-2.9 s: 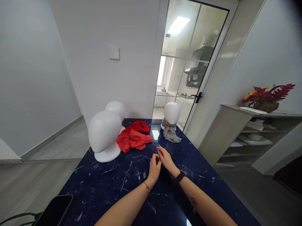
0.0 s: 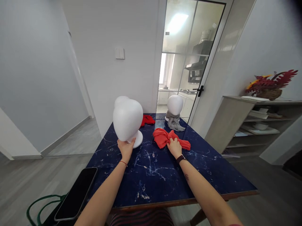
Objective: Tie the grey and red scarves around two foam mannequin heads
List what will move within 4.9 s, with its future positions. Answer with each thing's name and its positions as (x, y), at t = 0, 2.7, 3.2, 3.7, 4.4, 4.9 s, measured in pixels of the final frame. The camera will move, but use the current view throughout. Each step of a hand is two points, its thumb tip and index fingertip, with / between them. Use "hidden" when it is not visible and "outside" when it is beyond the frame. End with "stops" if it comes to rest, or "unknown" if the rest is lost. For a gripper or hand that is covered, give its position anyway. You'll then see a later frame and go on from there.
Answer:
white foam mannequin head: (128, 122) (145, 127) stops
coral red scarf: (168, 138) (170, 139) (176, 139) (175, 146) (138, 175) (166, 141)
right hand: (168, 142)/(169, 140) (173, 142)/(173, 142) (189, 140)/(185, 138) (198, 148)/(194, 144) (145, 180)/(156, 148) (185, 100)/(179, 98)

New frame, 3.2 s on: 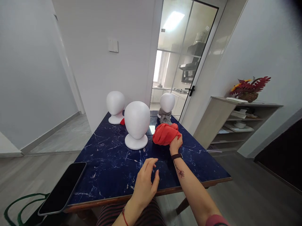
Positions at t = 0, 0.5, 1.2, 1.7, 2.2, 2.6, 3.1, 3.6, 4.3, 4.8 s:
coral red scarf: (166, 134) (164, 140) (127, 167) (154, 134) (176, 123) (156, 172) (153, 172) (155, 156) (134, 163) (137, 164)
left hand: (157, 172)/(158, 160) (148, 156)/(148, 148) (114, 141)/(119, 139) (121, 154)/(131, 134) (103, 132)/(111, 126) (111, 181)/(119, 167) (105, 185)/(112, 175) (114, 149)/(121, 146) (99, 163)/(99, 162) (80, 187)/(105, 165)
right hand: (178, 135)/(174, 134) (184, 142)/(181, 138) (134, 171)/(145, 141) (173, 96)/(168, 94) (204, 105)/(198, 101) (181, 162)/(176, 157) (176, 165)/(172, 163) (184, 140)/(181, 142) (141, 186)/(137, 151) (173, 154)/(165, 150)

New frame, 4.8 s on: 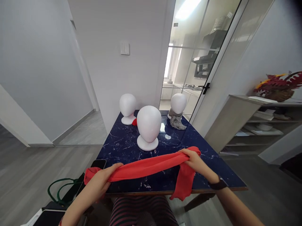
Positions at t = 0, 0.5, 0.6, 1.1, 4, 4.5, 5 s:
coral red scarf: (150, 166) (154, 111) (151, 101) (166, 129) hidden (124, 164) (138, 130)
left hand: (106, 183)/(124, 166) (120, 120)/(118, 125) (120, 109)/(118, 109) (132, 127)/(134, 124) unknown
right hand: (185, 160)/(176, 155) (187, 104)/(186, 107) (180, 96)/(179, 99) unknown

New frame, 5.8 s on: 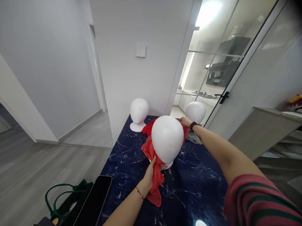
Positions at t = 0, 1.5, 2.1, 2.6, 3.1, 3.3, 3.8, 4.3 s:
coral red scarf: (152, 160) (162, 175) (163, 181) (164, 176) (164, 172) (165, 172) (165, 173) (167, 173)
left hand: (156, 156)/(165, 161) (163, 163)/(166, 163) (161, 178)/(164, 181) (171, 178)/(173, 180) (164, 178)/(162, 168) (166, 176)/(166, 166) (164, 179)/(167, 167) (162, 174)/(169, 167)

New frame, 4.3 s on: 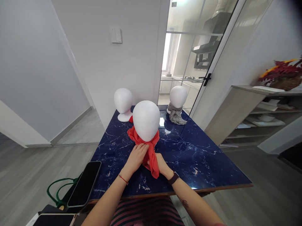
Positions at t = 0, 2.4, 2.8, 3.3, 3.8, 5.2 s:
coral red scarf: (150, 151) (149, 149) (149, 147) (147, 145) stops
left hand: (144, 153)/(150, 146) (150, 149)/(148, 145) (146, 151)/(146, 151) (142, 148)/(143, 146) (137, 152)/(140, 150) (147, 155)/(149, 154)
right hand: (149, 159)/(150, 162) (152, 143)/(151, 145) (153, 143)/(153, 146) (158, 143)/(157, 137) (165, 137)/(161, 145) (153, 156)/(147, 151)

